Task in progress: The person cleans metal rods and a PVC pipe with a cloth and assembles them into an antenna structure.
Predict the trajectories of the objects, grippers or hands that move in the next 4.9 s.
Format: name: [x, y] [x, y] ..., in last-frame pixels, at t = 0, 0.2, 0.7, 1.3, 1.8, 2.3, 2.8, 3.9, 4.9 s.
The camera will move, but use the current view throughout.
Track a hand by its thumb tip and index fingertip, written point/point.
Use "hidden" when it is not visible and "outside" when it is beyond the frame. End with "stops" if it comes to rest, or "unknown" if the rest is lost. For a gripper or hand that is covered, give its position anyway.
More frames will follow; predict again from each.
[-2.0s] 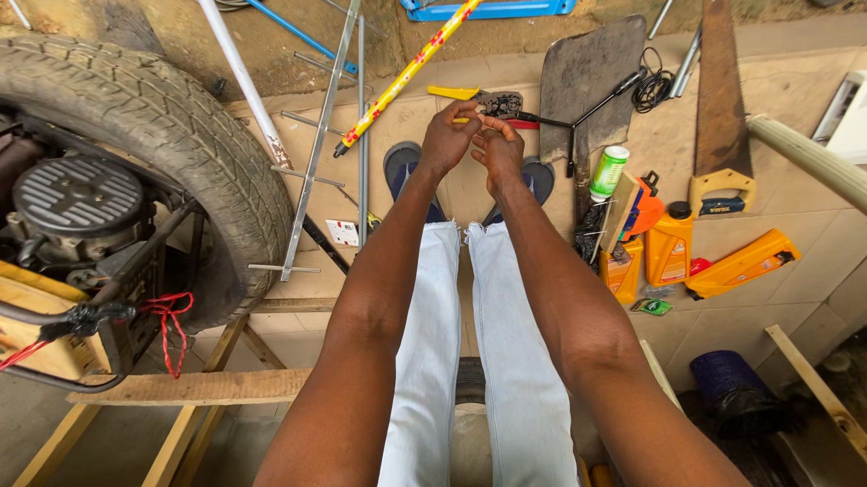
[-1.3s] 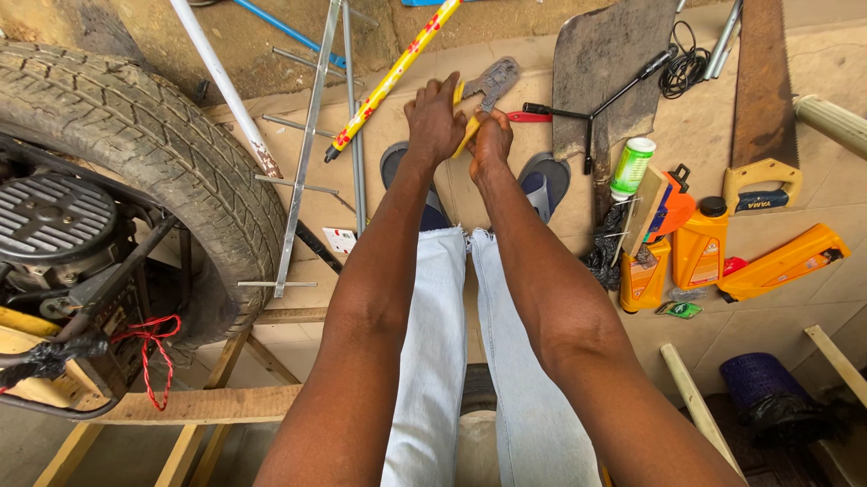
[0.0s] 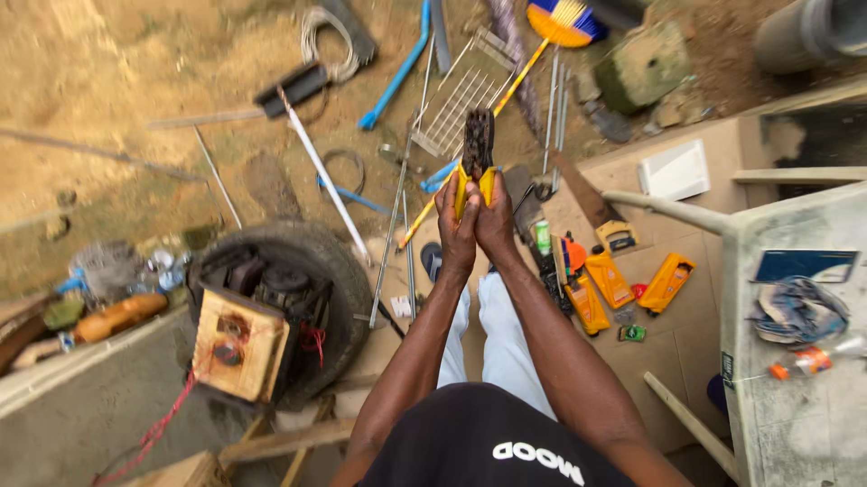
yellow-handled crimping tool: [475, 162] [547, 179] [833, 283] outside outside outside outside outside outside
blue-grey striped cloth: [799, 311] [799, 311] [799, 311] [799, 311] [799, 311] [799, 311] [799, 311] outside outside
left hand: [474, 198]/[455, 173] [523, 213]/[498, 175] [694, 276]/[678, 212] outside outside outside [830, 355]/[815, 314] outside outside
right hand: [471, 185]/[473, 181] [515, 192]/[521, 188] [700, 248]/[699, 234] outside outside outside [864, 374]/[809, 329] outside outside

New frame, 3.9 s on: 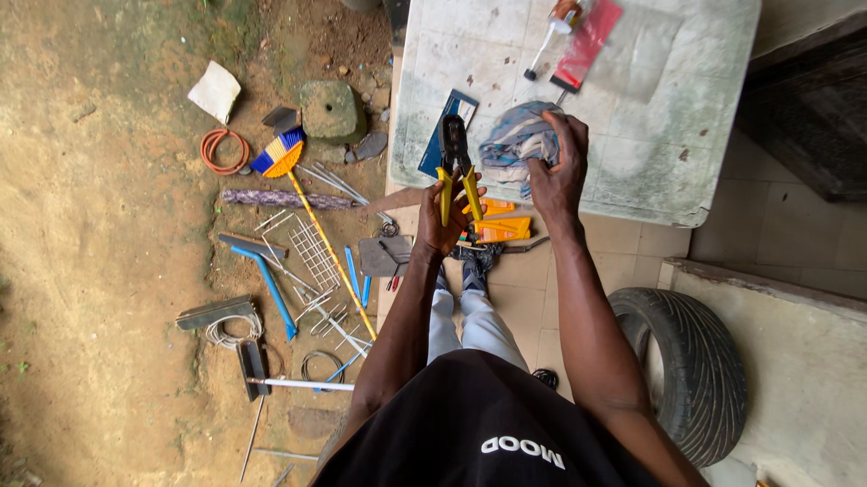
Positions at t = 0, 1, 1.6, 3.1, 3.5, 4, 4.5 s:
yellow-handled crimping tool: [457, 165] [497, 121] [504, 192] [530, 114] [481, 169] [506, 211] [493, 197]
blue-grey striped cloth: [520, 143] [500, 222] [529, 176] [488, 212] [563, 274] [507, 195] [591, 205]
left hand: [438, 181]/[464, 168] [464, 146]/[511, 146] [495, 167]/[517, 179] [493, 184]/[498, 203] [501, 215]/[501, 182] [519, 211]/[508, 192] [491, 215]/[485, 174]
right hand: [536, 160]/[545, 115] [488, 260]/[508, 240] [544, 195]/[570, 126] [519, 252]/[519, 226] [605, 312]/[643, 236] [499, 238]/[511, 191] [598, 222]/[617, 200]

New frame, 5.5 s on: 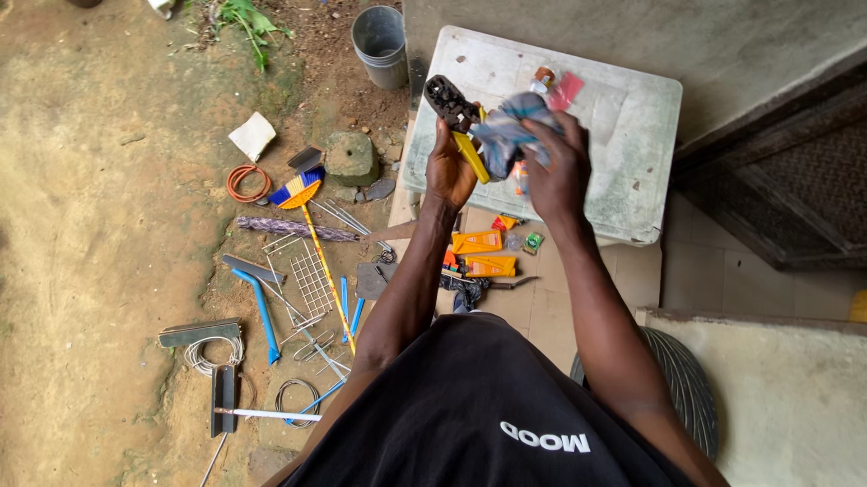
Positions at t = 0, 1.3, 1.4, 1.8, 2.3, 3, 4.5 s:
yellow-handled crimping tool: [459, 122] [426, 160] [422, 163] [428, 167] [434, 182] [461, 154] outside
blue-grey striped cloth: [512, 133] [481, 162] [480, 158] stops
left hand: [437, 122]/[459, 102] [400, 158]/[427, 148] [396, 162]/[422, 152] [405, 165]/[431, 157] [413, 178]/[435, 171] [439, 145]/[465, 142] [767, 478]/outside
right hand: [527, 154]/[528, 126] [491, 162]/[503, 156] [489, 156]/[502, 151] [482, 155]/[496, 149] [465, 178]/[486, 154] [480, 171]/[482, 161] outside

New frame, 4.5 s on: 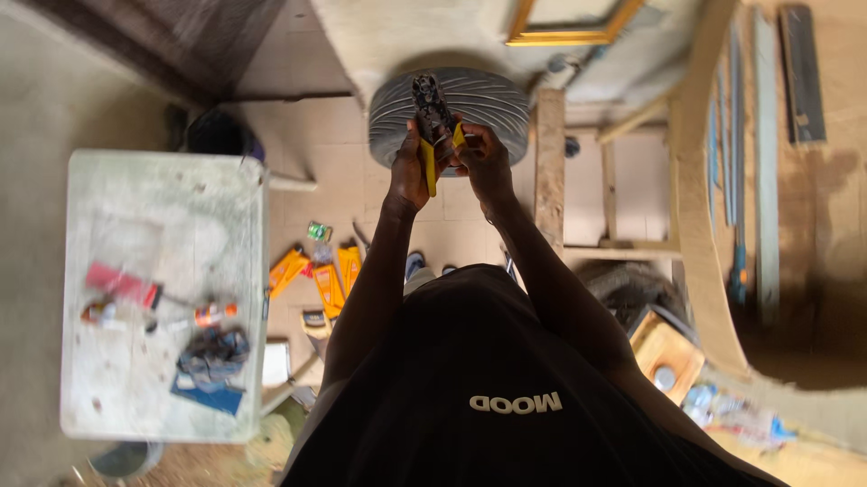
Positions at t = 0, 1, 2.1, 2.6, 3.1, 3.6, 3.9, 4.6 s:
yellow-handled crimping tool: [435, 127] [622, 169] [784, 170] [802, 189] [780, 179] [776, 173] [771, 179] [781, 182]
left hand: [407, 121]/[444, 112] [606, 128]/[638, 155] [779, 145]/[761, 168] [806, 167]/[776, 192] [789, 164]/[762, 183] [798, 170]/[771, 179] [791, 171]/[767, 179] [801, 132]/[790, 147]
right hand: [458, 150]/[461, 130] [614, 201]/[628, 188] [772, 195]/[782, 188] [811, 210]/[818, 199] [791, 196]/[798, 182] [785, 182]/[794, 172] [774, 191]/[786, 175] [789, 157]/[795, 149]

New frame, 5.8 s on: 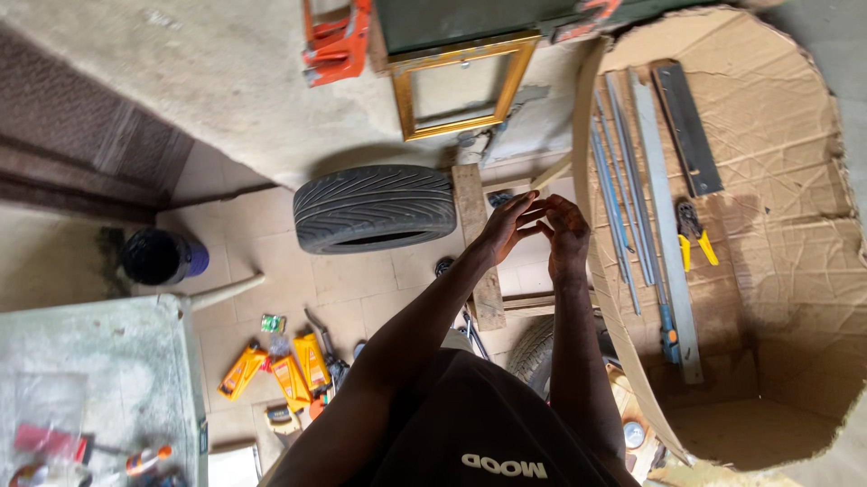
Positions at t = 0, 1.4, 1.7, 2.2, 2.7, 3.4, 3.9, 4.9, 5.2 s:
left hand: [530, 196]/[540, 197] [195, 343]/[228, 306] [149, 388]/[173, 348] [87, 462]/[106, 417] outside/[127, 472] outside outside outside outside
right hand: [552, 212]/[551, 199] [245, 322]/[236, 302] [181, 369]/[169, 354] [114, 423]/[101, 416] [126, 471]/[115, 470] outside outside outside outside

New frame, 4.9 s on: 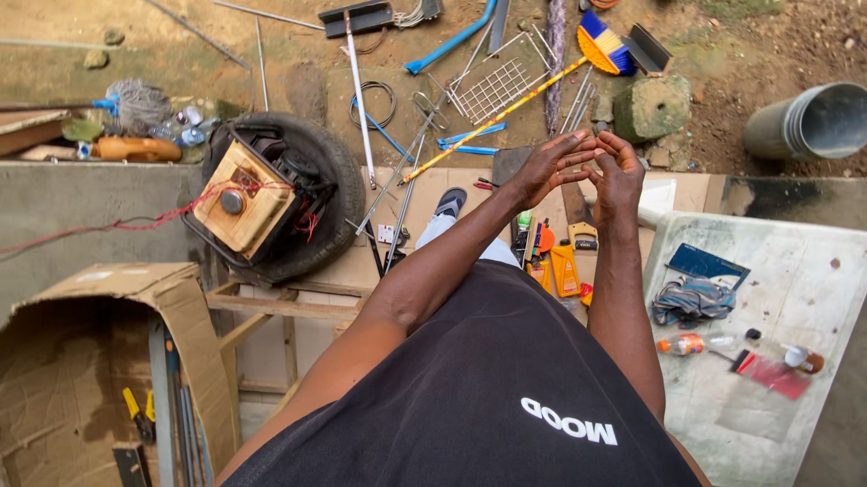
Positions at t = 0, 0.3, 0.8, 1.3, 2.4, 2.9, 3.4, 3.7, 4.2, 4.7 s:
long white pipe: [360, 101] [360, 101] [360, 101] [360, 101] [360, 101] [364, 125] [345, 85] [326, 38] [314, 9] outside
left hand: [574, 137]/[588, 133] [525, 131]/[540, 123] [408, 129]/[429, 118] [354, 160]/[374, 152] [376, 142]/[375, 148] [362, 144]/[371, 152] [351, 120]/[359, 124] [352, 117]/[364, 118] [366, 104]/[361, 99] [369, 81]/[380, 70]
right hand: [599, 150]/[603, 133] [554, 138]/[554, 123] [442, 128]/[438, 114] [393, 155]/[389, 147] [380, 148]/[378, 149] [376, 156]/[374, 157] [364, 128]/[362, 126] [365, 120]/[362, 112] [380, 115]/[378, 100] [389, 107]/[389, 101]

